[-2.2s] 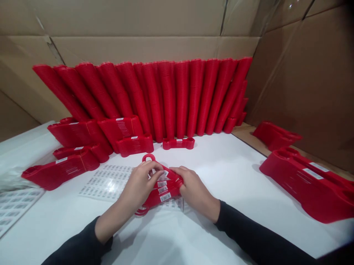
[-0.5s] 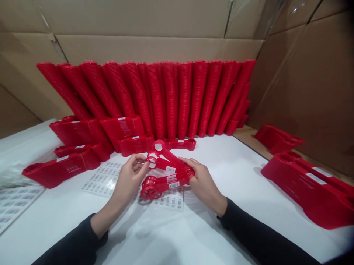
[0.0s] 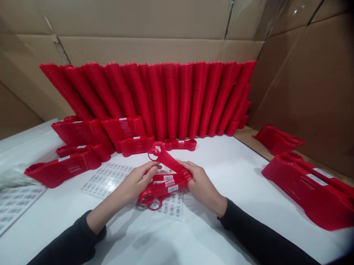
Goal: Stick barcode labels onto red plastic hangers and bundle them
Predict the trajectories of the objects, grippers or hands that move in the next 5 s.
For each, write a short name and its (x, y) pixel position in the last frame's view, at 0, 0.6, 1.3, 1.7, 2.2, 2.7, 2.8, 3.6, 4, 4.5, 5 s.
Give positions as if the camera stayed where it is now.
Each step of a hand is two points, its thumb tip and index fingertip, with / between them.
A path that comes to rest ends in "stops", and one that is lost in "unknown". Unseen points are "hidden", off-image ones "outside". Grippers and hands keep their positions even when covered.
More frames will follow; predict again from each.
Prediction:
bunch of red plastic hangers: (166, 181) (162, 191) (163, 191) (166, 186) (162, 195) (160, 195) (160, 195) (162, 190) (166, 181) (162, 191) (161, 192)
sheet of barcode labels: (132, 190) (132, 190) (136, 187) (137, 196) stops
left hand: (157, 169)/(163, 168) (144, 169)/(145, 172) (144, 172)/(147, 171) (145, 175)/(142, 179) (167, 173)/(163, 180) (165, 171)/(163, 178) (165, 171)/(163, 177) (148, 158)/(146, 158) (148, 173)/(153, 173) (138, 174)/(139, 177) (161, 171)/(157, 178)
right hand: (188, 178)/(171, 160) (184, 184)/(164, 171) (185, 186)/(168, 178) (189, 182)/(171, 171) (184, 189)/(166, 183) (183, 190)/(164, 179) (184, 191)/(163, 179) (185, 185)/(166, 169) (189, 177)/(174, 160) (183, 186)/(167, 174) (181, 184)/(167, 173)

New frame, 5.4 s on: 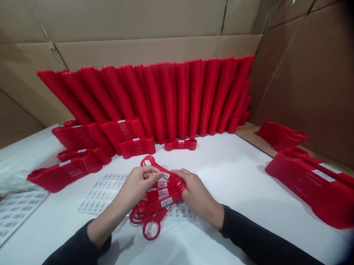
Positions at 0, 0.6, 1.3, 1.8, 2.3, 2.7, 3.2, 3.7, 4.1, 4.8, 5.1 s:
bunch of red plastic hangers: (161, 194) (160, 197) (162, 192) (161, 196) (161, 197) (161, 198) (161, 200) (161, 193) (164, 184) (161, 191) (160, 193)
left hand: (164, 172)/(162, 179) (157, 171)/(149, 165) (139, 175)/(147, 178) (135, 176)/(133, 181) (163, 175)/(162, 179) (163, 175)/(162, 179) (162, 177)/(158, 179) (146, 160)/(146, 158) (147, 162)/(145, 159) (136, 168)/(140, 166) unknown
right hand: (181, 187)/(166, 176) (182, 191)/(164, 178) (185, 185)/(167, 170) (183, 188)/(165, 179) (182, 189)/(164, 179) (182, 190)/(164, 182) (183, 194)/(165, 186) (182, 187)/(164, 173) (188, 181)/(171, 163) (185, 183)/(167, 166) (184, 185)/(165, 169)

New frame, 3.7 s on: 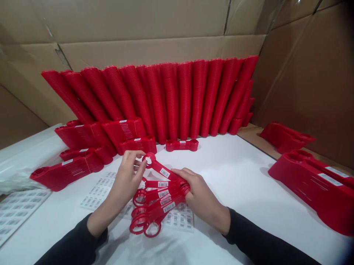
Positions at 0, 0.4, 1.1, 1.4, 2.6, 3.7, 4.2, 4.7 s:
bunch of red plastic hangers: (162, 194) (165, 185) (162, 192) (161, 194) (162, 196) (165, 188) (161, 197) (161, 197)
sheet of barcode labels: (137, 201) (137, 201) (137, 201) (139, 202) (145, 204) (145, 204) (143, 201) (142, 199)
left hand: (147, 161)/(147, 158) (148, 163)/(147, 160) (137, 168)/(141, 166) unknown
right hand: (183, 188)/(165, 173) (189, 182)/(172, 164) (186, 185)/(168, 167) (185, 186)/(167, 169) (184, 189)/(165, 176) (189, 183)/(170, 166) (184, 186)/(164, 173) (186, 188)/(165, 172)

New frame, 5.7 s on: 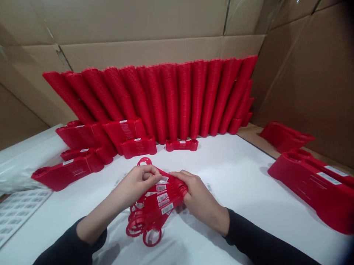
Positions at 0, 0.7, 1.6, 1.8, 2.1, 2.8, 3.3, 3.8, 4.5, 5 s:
bunch of red plastic hangers: (160, 199) (160, 199) (159, 197) (159, 198) (161, 196) (162, 194) (161, 199) (161, 199) (159, 206) (156, 211)
sheet of barcode labels: (158, 196) (158, 196) (161, 192) (162, 191) (166, 197) (163, 206) stops
left hand: (164, 175)/(159, 182) (154, 167)/(148, 161) (141, 169)/(144, 171) (146, 170)/(148, 169) (146, 171)/(147, 172) (142, 170)/(138, 174) (159, 177)/(162, 176) (161, 178)/(162, 177) (162, 177)/(156, 177) (144, 190)/(148, 194)
right hand: (185, 192)/(164, 178) (183, 191)/(162, 178) (185, 189)/(164, 175) (183, 189)/(164, 176) (185, 189)/(166, 174) (188, 189)/(168, 174) (184, 190)/(165, 178) (186, 190)/(166, 174) (181, 193)/(160, 180) (177, 192)/(160, 181)

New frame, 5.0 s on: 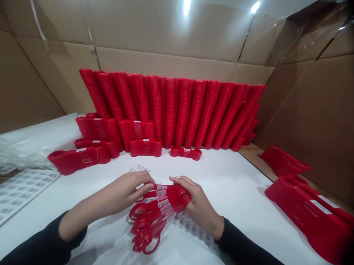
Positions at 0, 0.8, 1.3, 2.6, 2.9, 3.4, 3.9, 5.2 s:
bunch of red plastic hangers: (161, 208) (161, 218) (163, 220) (165, 220) (166, 216) (177, 194) (191, 143) (188, 146)
left hand: (154, 186)/(155, 192) (162, 209)/(167, 205) (171, 218)/(168, 222) (172, 239)/(179, 221) (167, 232)/(170, 224) (177, 210)/(178, 187) (178, 135)/(180, 136) (174, 137)/(173, 138)
right hand: (180, 194)/(167, 181) (177, 193)/(166, 184) (176, 197)/(165, 186) (178, 194)/(169, 188) (177, 195)/(169, 188) (192, 180)/(182, 173) (192, 145)/(192, 147) (193, 155)/(192, 156)

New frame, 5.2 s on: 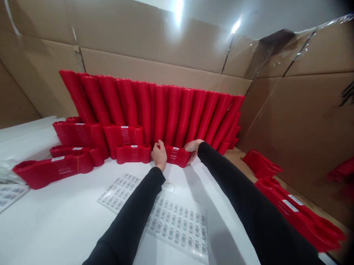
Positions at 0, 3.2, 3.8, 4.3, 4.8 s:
thin rubber band: (169, 187) (184, 167) hidden hidden hidden
right hand: (182, 161)/(181, 161) (184, 171)/(183, 170) (188, 151)/(187, 146) (181, 160)/(181, 147) (183, 156)/(184, 144)

